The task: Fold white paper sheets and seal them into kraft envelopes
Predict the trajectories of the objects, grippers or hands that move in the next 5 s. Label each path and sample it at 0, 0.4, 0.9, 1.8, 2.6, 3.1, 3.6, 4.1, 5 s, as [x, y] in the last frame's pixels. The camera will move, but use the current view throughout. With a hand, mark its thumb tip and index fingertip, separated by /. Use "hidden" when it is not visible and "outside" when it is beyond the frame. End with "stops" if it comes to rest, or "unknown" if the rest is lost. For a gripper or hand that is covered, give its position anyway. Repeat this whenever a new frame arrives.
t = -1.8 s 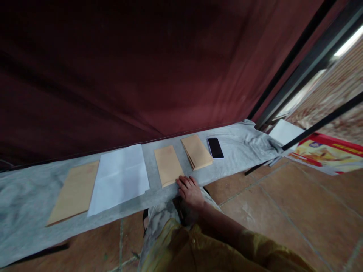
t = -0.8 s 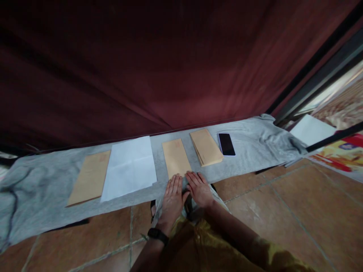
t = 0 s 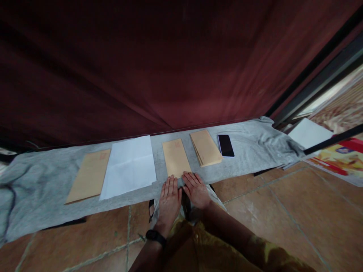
kraft envelope: [176, 158] [176, 158] [174, 158] [179, 145] [174, 153] stops
left hand: [178, 192]/[176, 179] [173, 180]/[171, 174] [176, 175]/[169, 168] [177, 172]/[170, 167] [176, 170]/[172, 162] [178, 176]/[178, 167] [183, 187]/[181, 174] [181, 191]/[177, 175] [183, 190]/[177, 176]
right hand: [183, 188]/[181, 177] [185, 187]/[182, 176] [183, 183]/[182, 175] [192, 167]/[188, 167] [187, 176]/[182, 172] [188, 175]/[182, 172] [181, 180]/[176, 174] [185, 181]/[181, 173] [182, 182]/[178, 174]

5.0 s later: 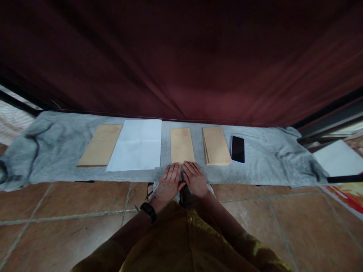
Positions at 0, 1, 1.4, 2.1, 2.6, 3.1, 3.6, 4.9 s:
right hand: [184, 174]/[182, 165] [190, 173]/[188, 164] [188, 174]/[186, 165] [188, 174]/[187, 163] [188, 174]/[188, 163] [193, 172]/[193, 162] [183, 175]/[182, 164] [187, 174]/[187, 163]

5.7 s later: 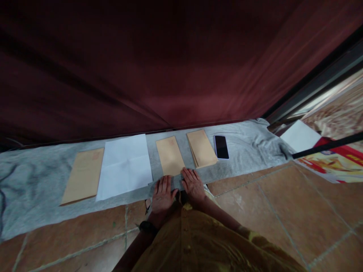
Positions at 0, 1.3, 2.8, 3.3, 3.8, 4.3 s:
left hand: [175, 189]/[171, 177] [174, 188]/[168, 176] [174, 189]/[170, 177] [167, 176]/[164, 170] [168, 175]/[167, 175] [169, 174]/[169, 175]
right hand: [183, 182]/[181, 171] [183, 181]/[181, 171] [180, 183]/[177, 173] [180, 183]/[178, 173] [179, 184]/[178, 173] [173, 186]/[171, 174]

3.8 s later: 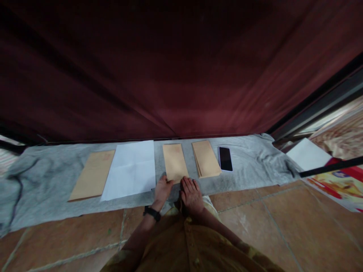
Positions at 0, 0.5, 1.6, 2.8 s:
left hand: [172, 182]/[171, 182] [172, 181]/[172, 182] [168, 182]/[165, 180] [173, 196]/[176, 185]

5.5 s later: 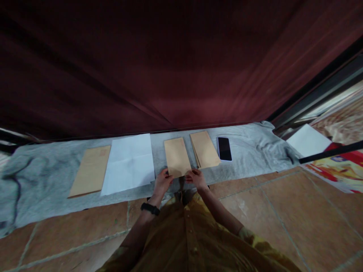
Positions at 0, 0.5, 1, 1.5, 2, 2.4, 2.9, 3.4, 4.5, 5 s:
kraft envelope: [177, 157] [178, 156] [179, 156] [178, 156] [176, 156] [173, 153] [189, 147] [202, 148] stops
left hand: [175, 176]/[172, 170] [176, 179]/[175, 169] [186, 188]/[186, 175] [182, 188]/[181, 175] [177, 188]/[173, 177] [169, 177]/[166, 172] [194, 170]/[191, 166] [207, 164]/[203, 163] [200, 164]/[197, 159] [198, 156]/[195, 151]

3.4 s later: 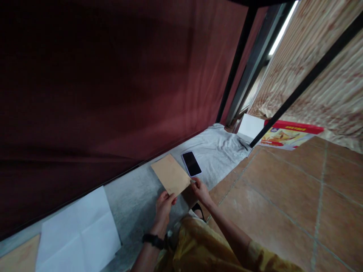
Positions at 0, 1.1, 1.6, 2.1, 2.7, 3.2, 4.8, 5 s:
left hand: [177, 193]/[174, 193] [172, 195]/[168, 190] [167, 187]/[164, 181] [170, 186]/[168, 178] [174, 193]/[167, 181] [177, 203]/[173, 189] unknown
right hand: [192, 183]/[190, 180] [189, 183]/[188, 180] [179, 168]/[180, 163] [177, 174]/[177, 167] [175, 170]/[174, 162] [163, 161]/[162, 158] [174, 166]/[174, 168] [175, 169]/[176, 170]

